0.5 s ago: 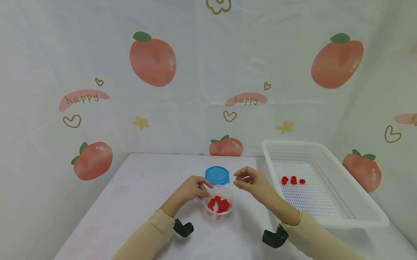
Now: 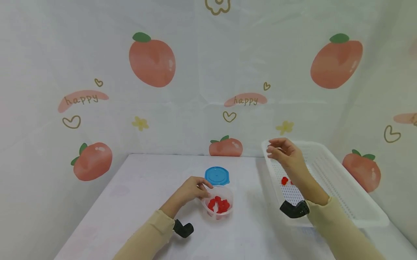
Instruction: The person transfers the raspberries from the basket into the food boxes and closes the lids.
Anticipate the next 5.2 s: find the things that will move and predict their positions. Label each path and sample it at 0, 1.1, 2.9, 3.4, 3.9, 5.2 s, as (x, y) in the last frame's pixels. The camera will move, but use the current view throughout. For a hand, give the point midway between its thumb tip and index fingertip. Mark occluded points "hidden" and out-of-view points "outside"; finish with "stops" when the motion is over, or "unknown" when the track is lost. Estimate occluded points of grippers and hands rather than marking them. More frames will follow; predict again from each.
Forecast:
red raspberry: (302, 181) (302, 181) (301, 183) (299, 172) (301, 149) (249, 162)
right hand: (269, 147) (304, 155) (300, 187) (299, 174) (298, 150) (248, 164)

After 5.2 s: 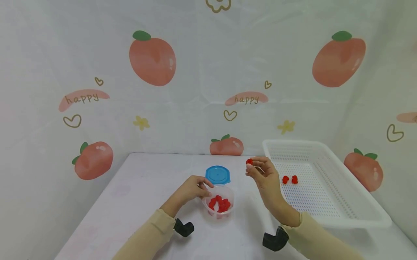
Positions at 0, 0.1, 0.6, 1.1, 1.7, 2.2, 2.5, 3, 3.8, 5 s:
red raspberry: (250, 162) (245, 166) (233, 183) (231, 188) (229, 191) (228, 192) hidden hidden hidden hidden
right hand: (248, 164) (244, 168) (231, 185) (228, 191) (225, 193) (224, 194) (224, 194) (224, 194) (232, 185) (292, 147)

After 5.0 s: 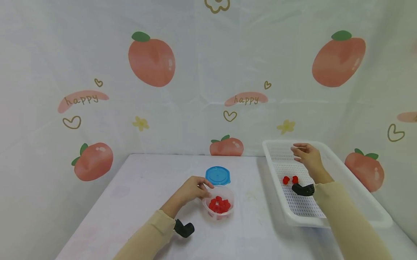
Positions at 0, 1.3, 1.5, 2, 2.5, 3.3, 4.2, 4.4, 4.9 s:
red raspberry: (295, 178) (295, 179) (295, 180) (296, 172) (297, 162) (286, 152) (263, 151) (254, 157) (239, 173)
right hand: (292, 147) (295, 183) (295, 184) (296, 175) (296, 164) (285, 152) (262, 153) (253, 159) (237, 175)

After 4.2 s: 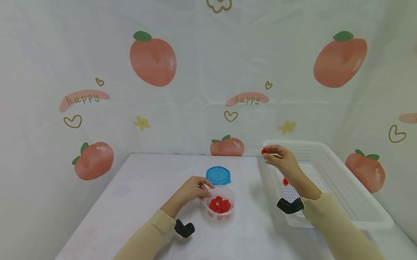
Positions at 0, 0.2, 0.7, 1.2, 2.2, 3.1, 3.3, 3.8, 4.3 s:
red raspberry: (264, 152) (255, 157) (240, 173) (230, 188) (227, 197) hidden hidden hidden hidden
right hand: (263, 153) (254, 159) (238, 175) (228, 191) (224, 200) (224, 200) (224, 200) (228, 193) (240, 171)

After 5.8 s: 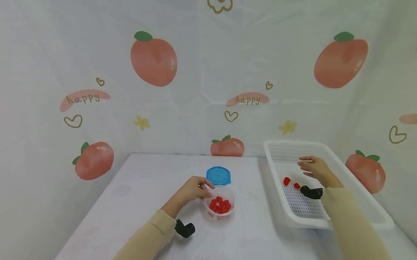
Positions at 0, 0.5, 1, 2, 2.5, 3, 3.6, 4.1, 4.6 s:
red raspberry: (297, 186) (297, 186) (298, 189) (299, 167) (293, 151) (282, 148) (258, 157) (237, 176) (231, 190)
right hand: (298, 162) (296, 183) (297, 192) (298, 170) (291, 152) (281, 148) (255, 159) (235, 179) (228, 191)

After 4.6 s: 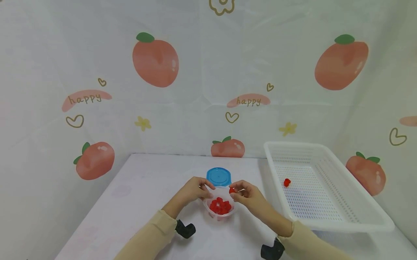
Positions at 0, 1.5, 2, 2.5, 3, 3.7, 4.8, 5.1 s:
right hand: (229, 191) (226, 199) (227, 198) (237, 180) (268, 153) (290, 152) (290, 178) (287, 185)

